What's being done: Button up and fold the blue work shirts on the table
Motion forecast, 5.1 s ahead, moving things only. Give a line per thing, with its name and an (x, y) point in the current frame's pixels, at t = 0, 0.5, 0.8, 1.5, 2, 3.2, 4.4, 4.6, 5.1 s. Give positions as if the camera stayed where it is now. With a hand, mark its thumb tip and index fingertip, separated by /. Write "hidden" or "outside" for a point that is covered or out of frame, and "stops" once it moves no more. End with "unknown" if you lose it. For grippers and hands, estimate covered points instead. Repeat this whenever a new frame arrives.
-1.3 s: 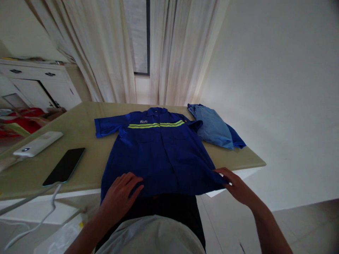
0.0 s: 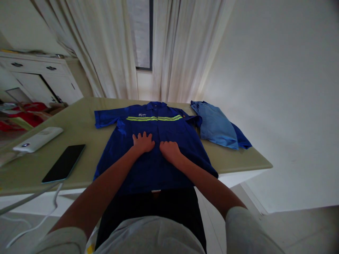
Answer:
left hand: (154, 140)/(151, 135) (164, 148)/(165, 149) (167, 150)/(166, 151) (168, 148)/(166, 150) (168, 148)/(167, 149) (167, 153)/(169, 151) (161, 142)/(161, 143) (161, 141)/(163, 143) (164, 140)/(163, 143)
right hand: (165, 147)/(163, 146) (173, 146)/(170, 143) (167, 148)/(170, 149) (168, 154)/(167, 153) (168, 154)/(167, 152) (172, 148)/(172, 146) (165, 140)/(163, 139) (162, 143)/(164, 142) (165, 146)/(165, 145)

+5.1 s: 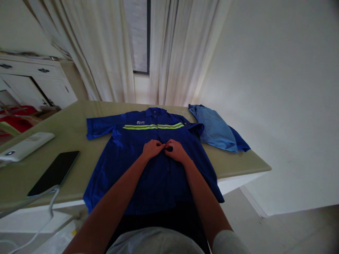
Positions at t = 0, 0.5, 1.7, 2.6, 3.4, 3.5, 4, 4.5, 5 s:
left hand: (164, 144)/(162, 147) (162, 143)/(163, 145) (162, 141)/(162, 144) (168, 162)/(167, 152) (160, 138)/(161, 139) (161, 138)/(161, 139) (160, 142)/(160, 140) (160, 138)/(161, 137) (160, 138)/(161, 140)
right hand: (164, 150)/(164, 149) (164, 149)/(163, 149) (164, 145)/(162, 146) (162, 144)/(163, 143) (168, 138)/(162, 139) (169, 138)/(162, 139) (172, 139)/(167, 139) (163, 139)/(163, 139) (164, 141)/(160, 140)

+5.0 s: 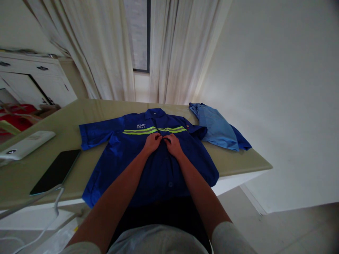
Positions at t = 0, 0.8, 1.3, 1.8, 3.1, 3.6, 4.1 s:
right hand: (165, 139)/(161, 139) (165, 138)/(163, 143) (162, 139)/(162, 143) (165, 137)/(163, 142) (165, 139)/(166, 137) (179, 130)/(178, 130) (176, 130)/(175, 130)

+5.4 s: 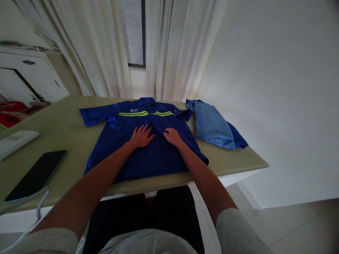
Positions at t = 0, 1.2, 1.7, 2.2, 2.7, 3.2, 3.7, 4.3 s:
dark blue work shirt with yellow reflective stripes: (150, 135) (148, 134) (148, 151) (152, 152) stops
left hand: (155, 135)/(152, 128) (155, 139)/(156, 131) (158, 160)/(158, 149) (160, 165)/(160, 158) (158, 153)/(160, 154) (157, 137)/(157, 136) stops
right hand: (164, 134)/(162, 132) (165, 166)/(164, 169) (156, 174)/(159, 167) (155, 129)/(155, 131) (163, 134)/(161, 130) (164, 133)/(163, 130) (163, 134)/(164, 131) (163, 138)/(162, 132)

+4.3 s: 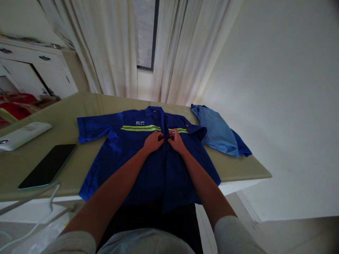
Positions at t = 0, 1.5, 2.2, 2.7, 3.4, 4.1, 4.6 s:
right hand: (168, 140)/(168, 134) (169, 135)/(163, 134) (171, 135)/(168, 132) (169, 133)/(164, 133) (171, 127)/(169, 127) (165, 137)/(163, 138) (164, 138)/(163, 138)

